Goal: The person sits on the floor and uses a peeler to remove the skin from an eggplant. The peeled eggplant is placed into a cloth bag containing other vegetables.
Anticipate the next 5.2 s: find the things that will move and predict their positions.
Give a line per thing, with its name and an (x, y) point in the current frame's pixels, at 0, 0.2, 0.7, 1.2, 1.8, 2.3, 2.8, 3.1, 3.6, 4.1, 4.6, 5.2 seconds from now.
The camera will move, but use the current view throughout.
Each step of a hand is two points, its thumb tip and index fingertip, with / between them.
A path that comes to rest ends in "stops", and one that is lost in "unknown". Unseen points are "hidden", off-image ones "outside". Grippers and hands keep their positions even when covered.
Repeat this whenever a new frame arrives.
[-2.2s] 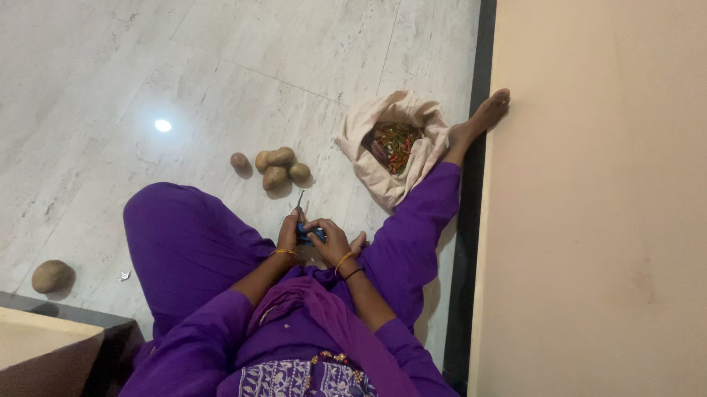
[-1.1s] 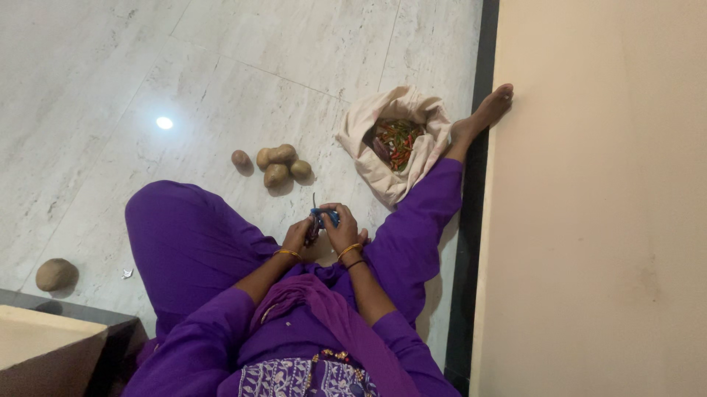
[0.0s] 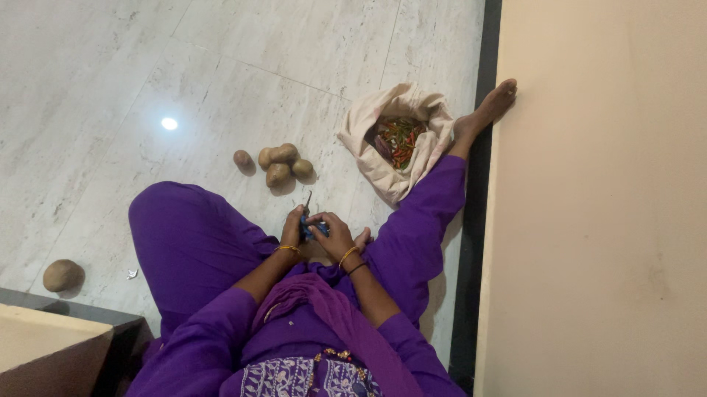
blue peeler: (316, 229) (319, 222) (313, 231) (327, 216) (329, 216) (322, 223) (312, 233) (324, 219) (314, 231) (314, 230) (328, 214) (326, 217)
left hand: (297, 206)/(305, 211) (301, 207)/(307, 221) (295, 206)/(300, 211) (308, 212)/(316, 226) (309, 213)/(316, 229) (305, 212)/(309, 219) (290, 207)/(300, 210) (302, 213)/(311, 225) (301, 208)/(304, 211) (291, 211)/(302, 209) (313, 214)/(317, 229) (308, 212)/(315, 225)
right hand: (311, 228)/(311, 220) (313, 224)/(314, 216) (309, 232)/(311, 223) (322, 214)/(325, 209) (325, 214)/(328, 209) (317, 222)/(318, 215) (306, 235)/(306, 226) (320, 218)/(323, 212) (307, 233)/(309, 223) (310, 230)/(311, 222) (325, 214)/(328, 208) (323, 217)/(326, 211)

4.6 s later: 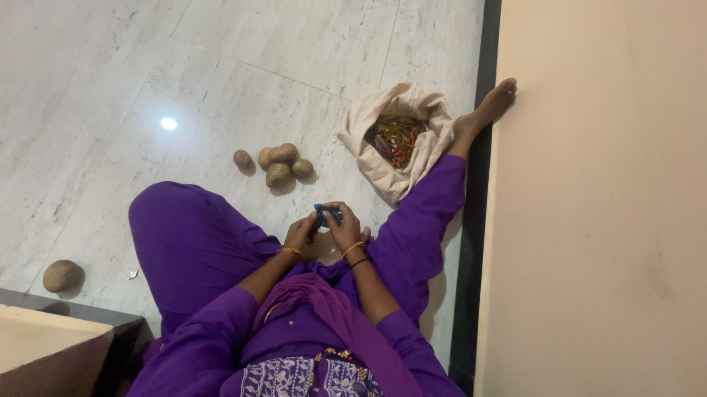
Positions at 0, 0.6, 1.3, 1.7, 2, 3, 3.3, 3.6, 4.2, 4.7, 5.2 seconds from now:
small purple eggplant with long stem: (315, 226) (312, 226) (315, 227) (303, 223) (321, 227) (305, 222) (309, 226) (320, 228) (311, 230) (301, 219) (312, 230)
blue peeler: (328, 213) (326, 216) (328, 216) (315, 228) (332, 214) (322, 225) (322, 224) (329, 216) (326, 218) (314, 228) (325, 219)
left hand: (313, 213)/(317, 228) (309, 210)/(315, 224) (312, 212)/(317, 226) (300, 207)/(307, 211) (318, 217)/(321, 234) (307, 214)/(305, 213) (310, 212)/(312, 215) (314, 215)/(320, 226) (307, 212)/(316, 222) (291, 204)/(302, 208) (307, 209)/(314, 219)
right hand: (325, 213)/(328, 207) (323, 216)/(326, 210) (323, 219)/(327, 211) (313, 229)/(315, 219) (329, 216)/(334, 206) (319, 227)/(319, 217) (318, 227)/(319, 216) (326, 217)/(328, 209) (324, 220)/(326, 212) (312, 231)/(311, 221) (323, 222)/(327, 214)

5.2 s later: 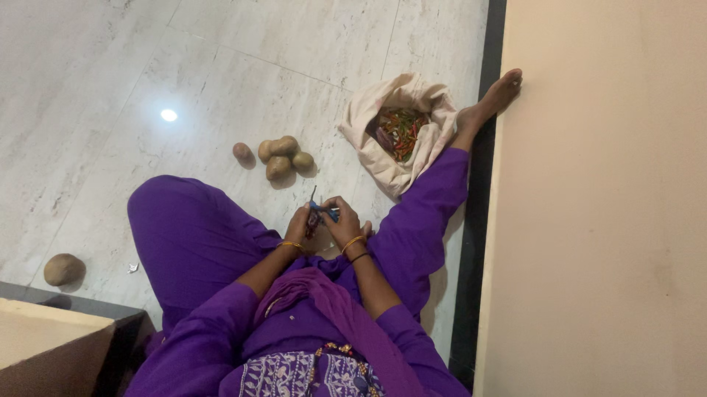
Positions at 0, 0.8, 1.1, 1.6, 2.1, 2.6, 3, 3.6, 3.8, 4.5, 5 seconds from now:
left hand: (307, 201)/(314, 211) (293, 203)/(303, 207) (304, 203)/(311, 212) (295, 200)/(305, 207) (313, 206)/(319, 226) (302, 201)/(311, 207) (296, 201)/(307, 204) (306, 204)/(316, 216) (307, 204)/(316, 213) (306, 203)/(313, 218) (308, 204)/(313, 205)

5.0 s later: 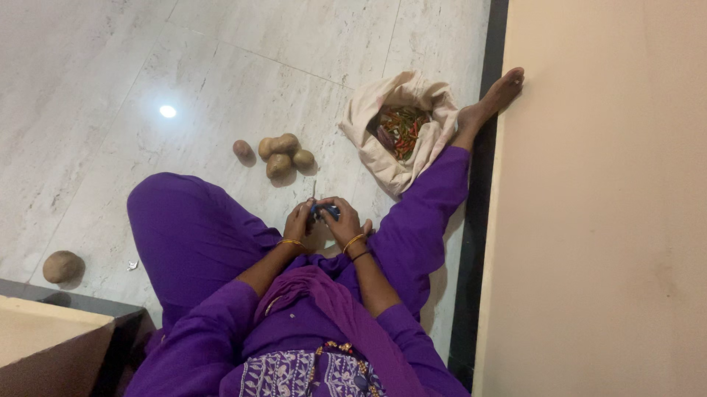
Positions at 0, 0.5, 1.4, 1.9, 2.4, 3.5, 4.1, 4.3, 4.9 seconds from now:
blue peeler: (326, 210) (316, 220) (328, 207) (320, 215) (314, 224) (331, 206) stops
left hand: (308, 203)/(314, 204) (298, 200)/(299, 196) (305, 202)/(314, 217) (302, 202)/(308, 205) (295, 198)/(297, 195) (322, 212)/(325, 220) (321, 212)/(324, 214) (320, 211)/(322, 205) (307, 202)/(317, 209)
right hand: (323, 212)/(322, 204) (311, 225)/(309, 215) (328, 210)/(328, 202) (318, 217)/(318, 207) (312, 229)/(309, 218) (330, 209)/(332, 199) stops

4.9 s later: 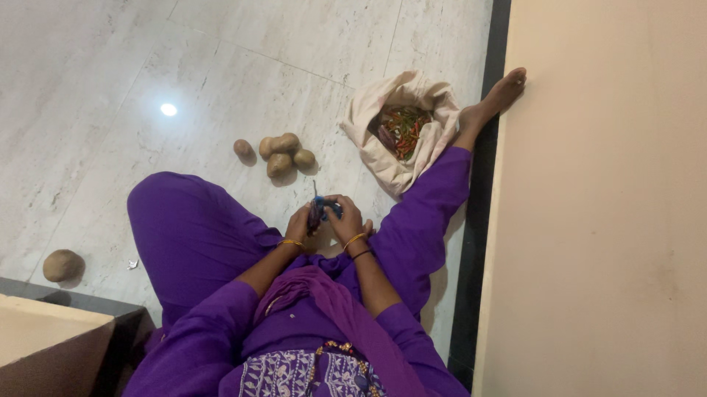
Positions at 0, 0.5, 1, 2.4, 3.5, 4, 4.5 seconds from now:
small purple eggplant with long stem: (314, 217) (313, 220) (301, 213) (300, 213) (305, 215) (321, 219) (313, 221)
blue peeler: (329, 205) (331, 204) (314, 219) (316, 216) (318, 211) (329, 206) (327, 206)
left hand: (307, 202)/(317, 209) (309, 204)/(318, 212) (289, 199)/(302, 200) (300, 201)/(304, 203) (295, 202)/(308, 204) (315, 207)/(319, 219) (309, 203)/(314, 219)
right hand: (326, 208)/(328, 199) (329, 206)/(330, 197) (310, 223)/(309, 213) (314, 220)/(313, 210) (316, 216)/(317, 206) (327, 208)/(330, 198) (326, 210)/(326, 199)

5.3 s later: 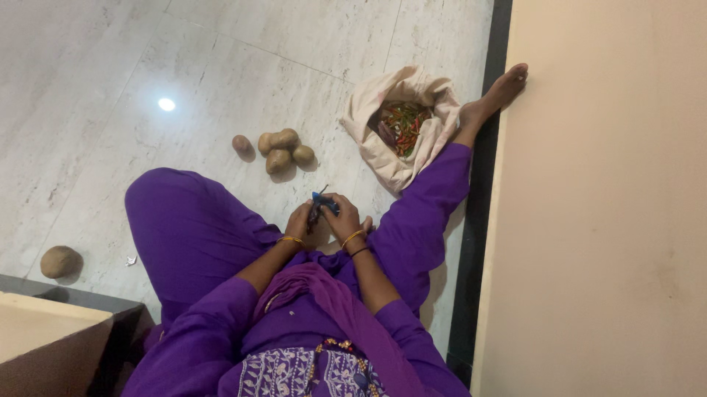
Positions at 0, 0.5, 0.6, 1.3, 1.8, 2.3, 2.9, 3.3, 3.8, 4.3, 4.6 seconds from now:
blue peeler: (326, 203) (326, 200) (328, 199) (328, 201) (313, 209) (316, 207) (315, 209) (329, 201) (317, 208) stops
left hand: (309, 200)/(316, 209) (309, 198)/(316, 217) (316, 203)/(322, 221) (310, 201)/(318, 211) (296, 196)/(308, 200) (296, 195)/(309, 199) (296, 198)/(305, 201) (311, 201)/(320, 213) (297, 199)/(307, 198) stops
right hand: (323, 207)/(325, 197) (325, 204)/(325, 193) (327, 203)/(328, 192) (326, 204)/(326, 192) (308, 213)/(305, 199) (315, 213)/(312, 200) (311, 213)/(316, 204) (323, 203)/(327, 194) (313, 213)/(314, 204) (313, 213)/(316, 203) (315, 210)/(319, 201)

